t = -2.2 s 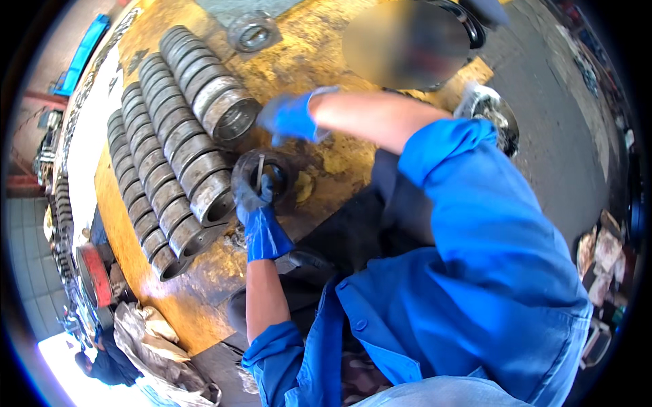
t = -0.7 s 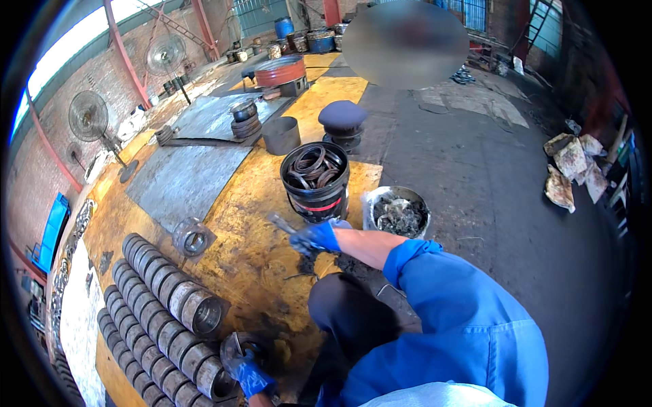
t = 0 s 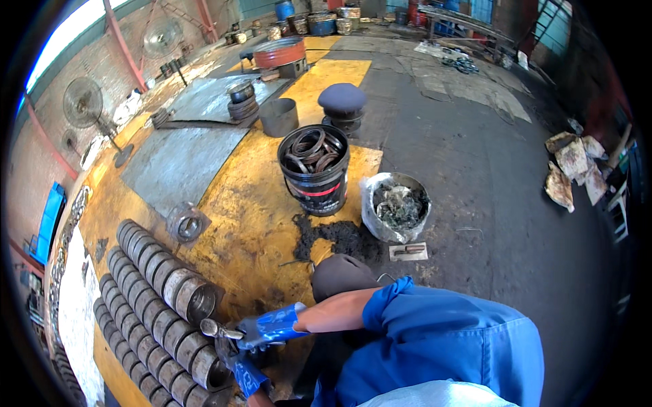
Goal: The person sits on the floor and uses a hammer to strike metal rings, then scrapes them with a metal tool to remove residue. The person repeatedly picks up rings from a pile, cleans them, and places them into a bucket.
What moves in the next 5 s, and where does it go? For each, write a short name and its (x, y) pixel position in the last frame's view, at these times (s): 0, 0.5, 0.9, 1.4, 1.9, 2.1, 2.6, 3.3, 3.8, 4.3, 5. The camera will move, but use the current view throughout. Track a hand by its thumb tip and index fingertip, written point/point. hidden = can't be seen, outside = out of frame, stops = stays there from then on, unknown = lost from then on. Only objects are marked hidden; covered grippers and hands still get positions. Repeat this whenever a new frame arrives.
steel hammer: (220, 330) (225, 341) (223, 344) (227, 344) (222, 350) (219, 351) (209, 353) (227, 355) (220, 351) (208, 338) (223, 345)
left hand: (246, 344)/(233, 338) (246, 350)/(236, 344) (246, 351)/(238, 346) (243, 352)/(237, 348) (242, 354)/(239, 351) (240, 357)/(238, 353) (240, 361)/(235, 358) (234, 349)/(232, 344) (234, 343)/(229, 339) (234, 340)/(227, 337) (243, 342)/(234, 340)
right hand: (244, 346)/(246, 346) (248, 351)/(249, 346) (246, 352)/(249, 347) (253, 350)/(254, 346) (248, 353)/(250, 349) (245, 354)/(245, 350) (235, 356)/(239, 351) (244, 353)/(245, 343) (238, 358)/(242, 355) (221, 352)/(230, 351) (236, 354)/(242, 350)

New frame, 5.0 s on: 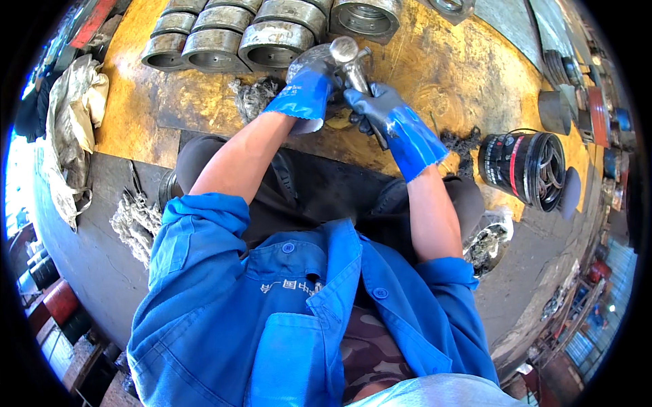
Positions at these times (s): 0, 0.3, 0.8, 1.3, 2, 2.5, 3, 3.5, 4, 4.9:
steel hammer: (352, 69) (364, 48) (357, 64) (352, 68) (374, 52) (399, 77) (415, 89) (424, 98) (404, 107) (376, 106)
long steel bolt: (361, 55) (345, 60) hidden hidden (357, 76) (372, 87) (374, 91) (369, 87) (366, 93) (353, 103)
left hand: (336, 82)/(333, 70) (328, 83)/(327, 68) (336, 78)/(331, 65) (337, 75)/(333, 64) (340, 95)/(338, 93) (349, 102)/(346, 102) (349, 105)/(345, 106) (343, 104)/(342, 102) (345, 105)/(343, 106) (343, 111)/(340, 109)
right hand: (345, 92)/(349, 97) (346, 79)/(344, 77) (343, 93)/(347, 97) (347, 102)/(353, 107) (357, 88)/(360, 96) (377, 104)/(377, 108) (382, 114)/(382, 122) (379, 117)/(380, 118) (374, 122)/(373, 128) (364, 135)/(367, 141)

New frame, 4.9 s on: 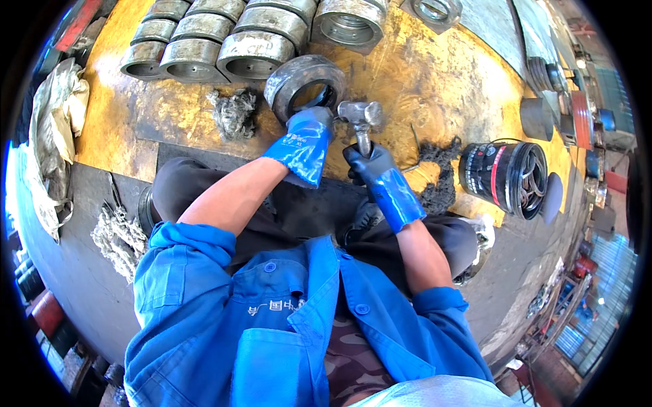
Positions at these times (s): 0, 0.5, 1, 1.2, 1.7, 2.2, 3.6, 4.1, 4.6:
steel hammer: (361, 122) (494, 117) hidden hidden hidden hidden (437, 203) stops
long steel bolt: (337, 118) (344, 111) (349, 123) (359, 122) (345, 132) (332, 141) (338, 184) (330, 175) (329, 176)
round steel bearing housing: (305, 89) (305, 89) (305, 89) (305, 89) (303, 95) (312, 91) (328, 116) (330, 121) (330, 121)
flat metal scraper blade: hidden hidden hidden hidden hidden (323, 121) (334, 150) stops
black seal ring: hidden hidden hidden hidden (314, 96) (314, 96) hidden (311, 87) (300, 82)
left hand: (326, 126)/(323, 123) (320, 122)/(318, 120) (326, 132)/(322, 130) (333, 131)/(330, 128) (334, 139)/(334, 130) (272, 68)/(263, 78) (295, 97)/(295, 99) (289, 110)/(283, 87) (293, 98)/(285, 99)
right hand: (348, 153)/(351, 158) (489, 103)/(475, 102) (435, 216)/(441, 212) (462, 173)/(469, 174) (347, 127)/(344, 120) (349, 138)/(342, 133) (352, 169)/(342, 155) (343, 160)/(333, 144) (343, 161)/(334, 150)

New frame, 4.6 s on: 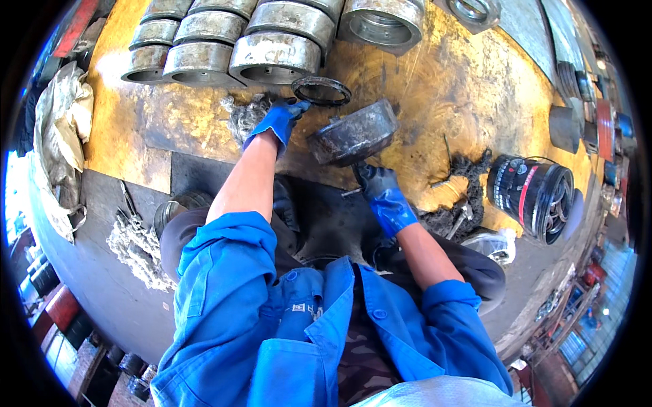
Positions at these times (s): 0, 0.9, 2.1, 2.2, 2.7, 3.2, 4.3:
long steel bolt: (352, 192) (418, 206) (521, 199) (526, 200) (510, 181) (493, 175) (484, 173)
round steel bearing housing: (354, 133) (345, 126) (353, 166) (356, 160) (350, 150) stops
flat metal scraper blade: (359, 166) (413, 178) (510, 163) (521, 162) (508, 139) (501, 139) (501, 153)
black seal ring: (321, 92) (321, 92) (321, 92) (321, 92) (325, 91) (321, 92) (366, 116)
left hand: (311, 105)/(301, 104) (304, 123)/(302, 130) (335, 153)/(331, 147) (345, 129)/(345, 116) (314, 113)/(305, 105) (299, 98)/(291, 90) (323, 123)/(324, 113)
right hand: (368, 176)/(357, 163) (437, 199)/(425, 181) (513, 196)/(522, 174) (522, 189)/(525, 171) (509, 183)/(519, 157) (501, 181)/(510, 157) (502, 189)/(497, 182)

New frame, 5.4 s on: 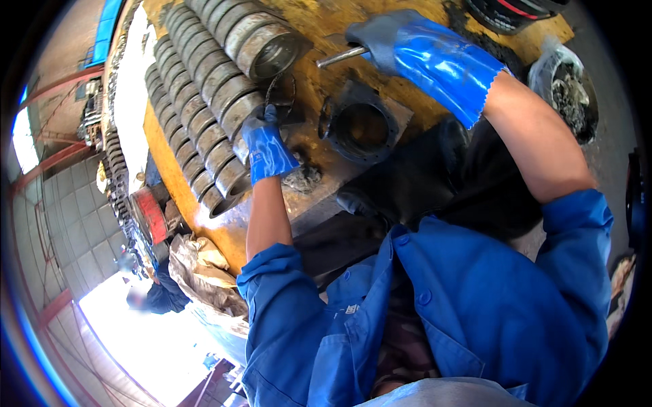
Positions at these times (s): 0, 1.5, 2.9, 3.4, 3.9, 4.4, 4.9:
long steel bolt: (342, 56) (331, 141) (382, 96) (385, 98) (392, 96) (384, 98) (391, 98)
flat metal scraper blade: (337, 39) (242, 118) (273, 84) (273, 116) (284, 73) (278, 74) (273, 77)
thin metal ring: (280, 98) (151, 144) (237, 108) (264, 119) (200, 107) (215, 111) (210, 105)
left hand: (272, 108)/(268, 108) (186, 158)/(176, 143) (228, 151)/(236, 138) (244, 144)/(249, 132) (224, 141)/(217, 128) (218, 145)/(225, 132) (215, 136)/(218, 124)
right hand: (369, 46)/(360, 38) (292, 125)/(283, 132) (342, 86)/(324, 89) (334, 115)/(323, 111) (346, 85)/(328, 86) (344, 84)/(337, 87) (348, 86)/(327, 87)

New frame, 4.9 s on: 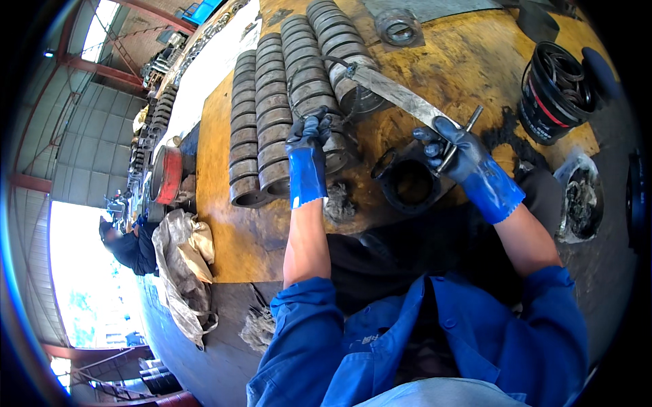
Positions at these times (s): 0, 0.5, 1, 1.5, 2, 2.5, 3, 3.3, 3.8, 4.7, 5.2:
long steel bolt: (461, 138) (447, 150) (455, 137) (453, 143) (429, 147) (422, 156) (434, 165) (439, 167) (439, 168) (445, 167) (455, 157)
flat metal scraper blade: (393, 93) (388, 110) (396, 92) (390, 90) (357, 106) (347, 123) (357, 136) (366, 140) (370, 143) (380, 149) (400, 123)
thin metal ring: (324, 93) (307, 91) (328, 96) (285, 88) (278, 93) (275, 102) (285, 120) (292, 127) (306, 132) (340, 155) (359, 140)
left hand: (313, 116)/(319, 110) (299, 119)/(307, 111) (312, 119)/(320, 115) (291, 121)/(294, 111) (301, 110)/(314, 95) (305, 112)/(313, 96) (304, 120)/(311, 109) (310, 126)/(313, 116) (288, 122)/(297, 117) (318, 134)/(320, 128) (340, 141)/(339, 135)
right hand: (440, 119)/(422, 118) (427, 130)/(411, 133) (437, 114)/(422, 114) (439, 119)/(420, 119) (409, 124)/(389, 128) (397, 135)/(376, 145) (411, 146)/(389, 160) (416, 149)/(398, 165) (417, 150)/(400, 163) (423, 148)/(412, 163) (438, 131)/(424, 142)

